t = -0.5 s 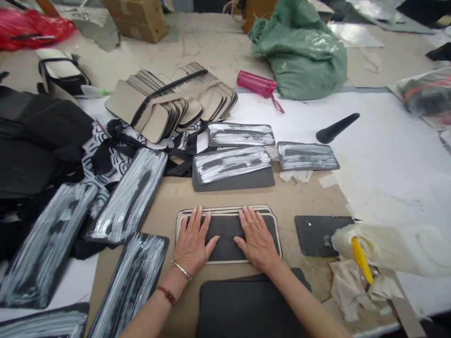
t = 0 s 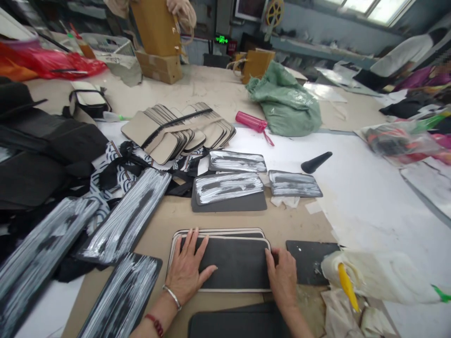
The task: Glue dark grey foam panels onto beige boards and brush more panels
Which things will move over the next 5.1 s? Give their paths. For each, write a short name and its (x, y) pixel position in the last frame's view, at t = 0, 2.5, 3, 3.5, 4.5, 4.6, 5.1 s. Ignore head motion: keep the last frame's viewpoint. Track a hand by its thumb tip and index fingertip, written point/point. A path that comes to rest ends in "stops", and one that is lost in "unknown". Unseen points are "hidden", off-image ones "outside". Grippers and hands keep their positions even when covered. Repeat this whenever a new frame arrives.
dark grey glued foam panel: (295, 183) hidden hidden (293, 207) (303, 205) stops
small stack of beige boards: hidden (157, 146) (155, 140) (167, 155) (162, 164) (177, 171) outside
beige board faced with grey foam: (224, 263) (222, 245) stops
left hand: (212, 265)/(208, 237) (169, 169)/(163, 165) (154, 147)/(153, 146) (162, 158)/(160, 153) (130, 176)/(159, 181) (120, 173)/(152, 174) (154, 310)/(161, 287)

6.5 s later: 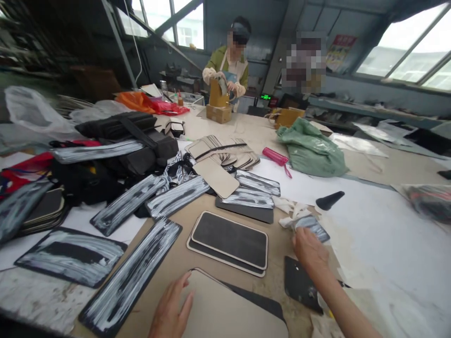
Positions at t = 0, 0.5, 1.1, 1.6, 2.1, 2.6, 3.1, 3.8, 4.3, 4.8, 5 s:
dark grey glued foam panel: (311, 228) (286, 262) (232, 335) (226, 332) (226, 329) (231, 333) (226, 328) (230, 330) (227, 330) (229, 329) (231, 328)
small stack of beige boards: (229, 312) outside stops
left hand: (192, 292)/(191, 275) (236, 244)/(238, 242) (175, 286)/(173, 287) (185, 296)/(177, 303) (185, 294)/(180, 301) (182, 293)/(180, 301) (183, 295)/(180, 301) (182, 297)/(179, 303) (176, 294)/(176, 290) (219, 335)/(227, 295) (220, 335)/(226, 294)

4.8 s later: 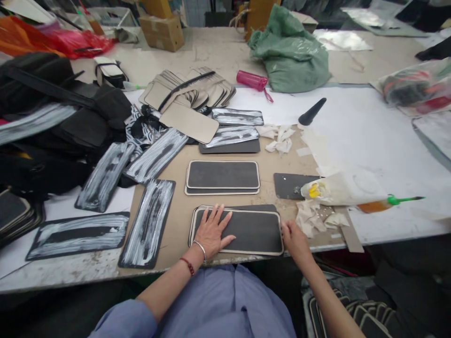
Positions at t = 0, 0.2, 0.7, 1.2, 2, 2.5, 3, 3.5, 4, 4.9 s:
dark grey glued foam panel: (240, 231) (240, 230) (237, 230) (232, 231) (231, 231) (231, 230) (231, 230) (237, 234) (228, 225) (229, 244)
left hand: (233, 236)/(232, 213) (233, 236)/(231, 213) (227, 232)/(223, 208) (204, 231)/(193, 215) (198, 235)/(192, 222) (202, 218)/(201, 224) (201, 218)/(204, 219) (205, 216)/(208, 212) (204, 207)/(210, 197) (216, 223)/(212, 204)
right hand: (284, 224)/(284, 229) (271, 220)/(276, 211) (251, 222)/(253, 207) (250, 221)/(253, 206) (248, 221)/(249, 207) (249, 220)/(250, 207) (249, 221)/(250, 207) (232, 211)/(231, 214) (234, 202)/(242, 208) (225, 213)/(225, 212)

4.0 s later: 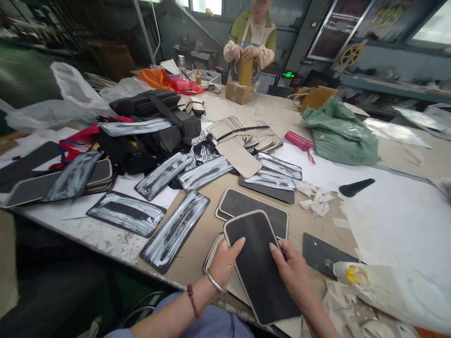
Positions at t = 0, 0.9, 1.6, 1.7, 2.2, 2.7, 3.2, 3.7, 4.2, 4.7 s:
dark grey glued foam panel: (259, 266) (260, 286) (262, 279) (263, 285) (250, 275) (253, 277) (255, 275) hidden hidden hidden
single beige board: (239, 158) (239, 158) (239, 158) (239, 158) (239, 158) (239, 158) (239, 158) (240, 158) (234, 148) (234, 145)
left hand: (245, 237)/(248, 229) (254, 258)/(249, 238) (258, 258)/(257, 245) (259, 261)/(260, 249) (233, 245)/(232, 241) (222, 250)/(222, 248) (213, 251)/(209, 255) unknown
right hand: (271, 245)/(274, 255) (263, 253)/(259, 251) (270, 248)/(260, 247) (270, 247)/(260, 247) (296, 312)/(284, 302) (298, 300)/(289, 295) (291, 233)/(287, 232) (259, 166)/(262, 167) (252, 149)/(251, 150) (250, 146)/(249, 145)

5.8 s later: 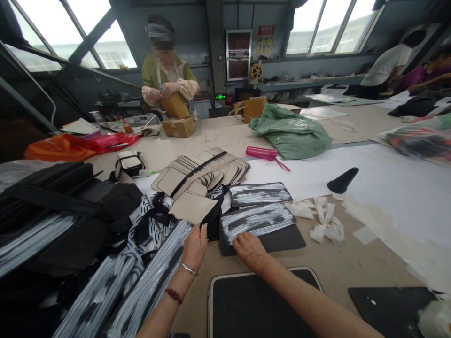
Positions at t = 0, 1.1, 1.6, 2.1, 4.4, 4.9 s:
dark grey glued foam panel: hidden hidden hidden hidden outside (275, 307)
dark grey glued foam panel: (258, 221) (341, 221) outside outside hidden hidden
single beige board: (193, 208) (205, 220) stops
left hand: (204, 225)/(208, 229) (273, 293)/(274, 300) outside outside unknown

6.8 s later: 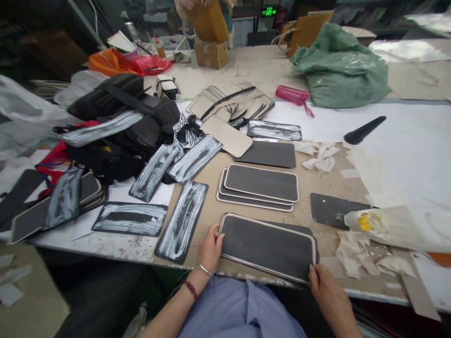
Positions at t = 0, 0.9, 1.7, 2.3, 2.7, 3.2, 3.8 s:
left hand: (222, 235)/(221, 227) (226, 234)/(222, 227) (223, 233)/(232, 223) (224, 236)/(236, 230) (234, 237)/(249, 232) (243, 248)/(251, 233) (227, 233)/(228, 215)
right hand: (313, 270)/(315, 279) (315, 270)/(314, 277) (312, 270)/(315, 279) (313, 271)/(314, 278) (313, 271)/(313, 277) (301, 253)/(311, 246) (297, 246)/(312, 232)

